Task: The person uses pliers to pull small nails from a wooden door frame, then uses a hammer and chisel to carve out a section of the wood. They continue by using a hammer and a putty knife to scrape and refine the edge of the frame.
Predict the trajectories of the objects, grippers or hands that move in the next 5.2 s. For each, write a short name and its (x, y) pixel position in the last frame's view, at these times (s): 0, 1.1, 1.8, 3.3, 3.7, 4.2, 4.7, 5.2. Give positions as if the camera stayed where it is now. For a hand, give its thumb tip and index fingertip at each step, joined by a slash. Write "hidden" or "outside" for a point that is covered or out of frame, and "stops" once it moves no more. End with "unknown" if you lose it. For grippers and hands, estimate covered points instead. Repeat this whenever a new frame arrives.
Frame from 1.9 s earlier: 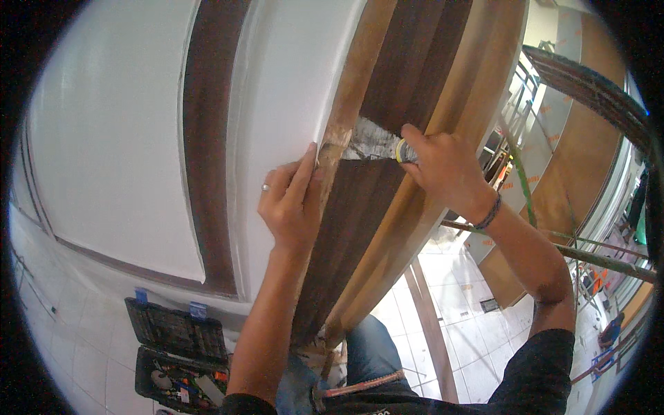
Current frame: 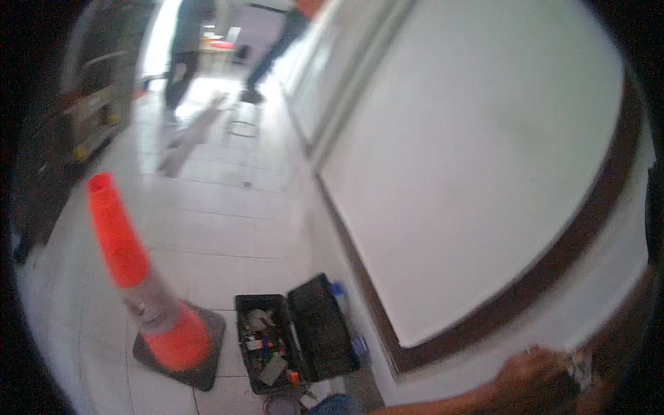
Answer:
putty knife with black and yellow handle: hidden (566, 362) (562, 365) (554, 360) stops
thin light wood strip: (579, 327) (579, 327) (579, 327) (586, 309) (586, 307) (586, 306) (582, 299) (584, 305)
left hand: (547, 366)/(557, 348) (521, 346)/(535, 333) (519, 346)/(532, 334) (567, 326)/(564, 305) (562, 325)/(562, 304) (564, 324)/(563, 306) (560, 313)/(562, 290) (564, 322)/(561, 300)

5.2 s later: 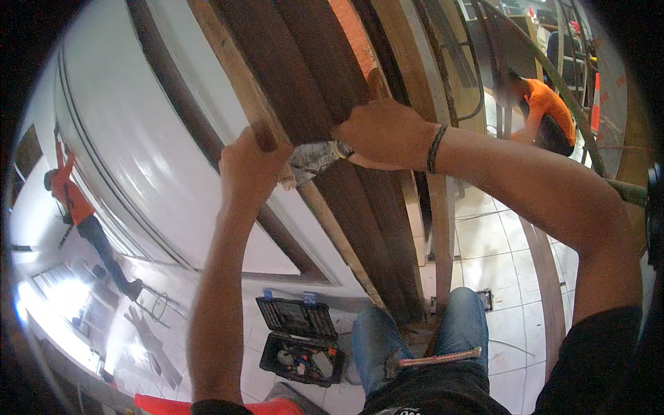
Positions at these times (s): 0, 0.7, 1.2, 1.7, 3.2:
putty knife with black and yellow handle: (338, 150) (343, 81) outside hidden (564, 120)
thin light wood strip: (261, 124) (214, 107) hidden hidden hidden
left hand: (283, 143)/(269, 138) (208, 154)/(208, 160) (231, 351)/(227, 339) outside (335, 338)/(328, 336)
right hand: (354, 151)/(354, 136) (361, 105)/(367, 85) outside (499, 277)/(521, 246) (556, 129)/(568, 121)

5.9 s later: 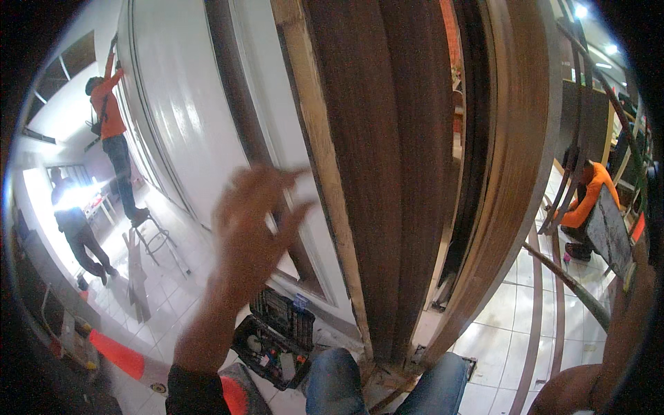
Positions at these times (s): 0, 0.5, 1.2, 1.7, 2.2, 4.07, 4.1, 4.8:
putty knife with black and yellow handle: hidden (631, 285) (462, 349) (367, 368) (319, 363) (398, 293) (397, 292) (400, 266)
claw hammer: outside outside outside outside outside (411, 374) stops
left hand: (310, 211)/(308, 176) (293, 119)/(288, 102) (335, 298)/(333, 290) (374, 376)/(377, 370) (320, 366)/(323, 361) (415, 311)/(423, 297) (414, 310)/(422, 295) (411, 280)/(425, 272)

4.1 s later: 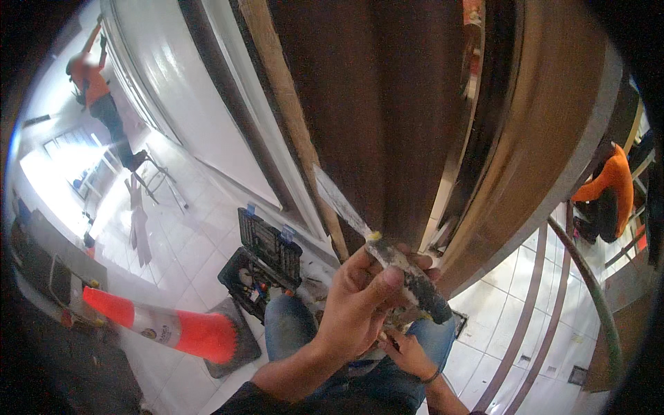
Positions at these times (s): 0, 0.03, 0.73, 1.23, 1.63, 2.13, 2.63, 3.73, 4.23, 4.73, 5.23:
putty knife with black and yellow handle: (376, 241) (374, 240) (377, 207) (380, 203) (382, 201) (381, 203) (364, 193) (381, 209) (374, 239) (381, 246) (375, 255)
claw hammer: (386, 338) (384, 338) (389, 339) (390, 338) (405, 344) (452, 350) (445, 348) (435, 345) (445, 335) (379, 352) (398, 333)
left hand: (393, 269)/(407, 249) (392, 267)/(406, 247) (390, 228)/(412, 219) (398, 226)/(417, 212) (398, 222)/(422, 216) (393, 218)/(417, 209) (378, 207)/(398, 199) (394, 229)/(417, 218) (389, 257)/(400, 238) (387, 278)/(395, 251) (361, 268)/(370, 256)
right hand: (382, 343)/(384, 331) (383, 342)/(384, 331) (385, 344)/(389, 333) (385, 344)/(390, 334) (403, 346)/(404, 342) (469, 334)/(469, 311) (459, 321)/(470, 299) (460, 328)/(464, 304) (464, 318)/(471, 298) (435, 306)/(436, 285) (433, 303)/(436, 291)

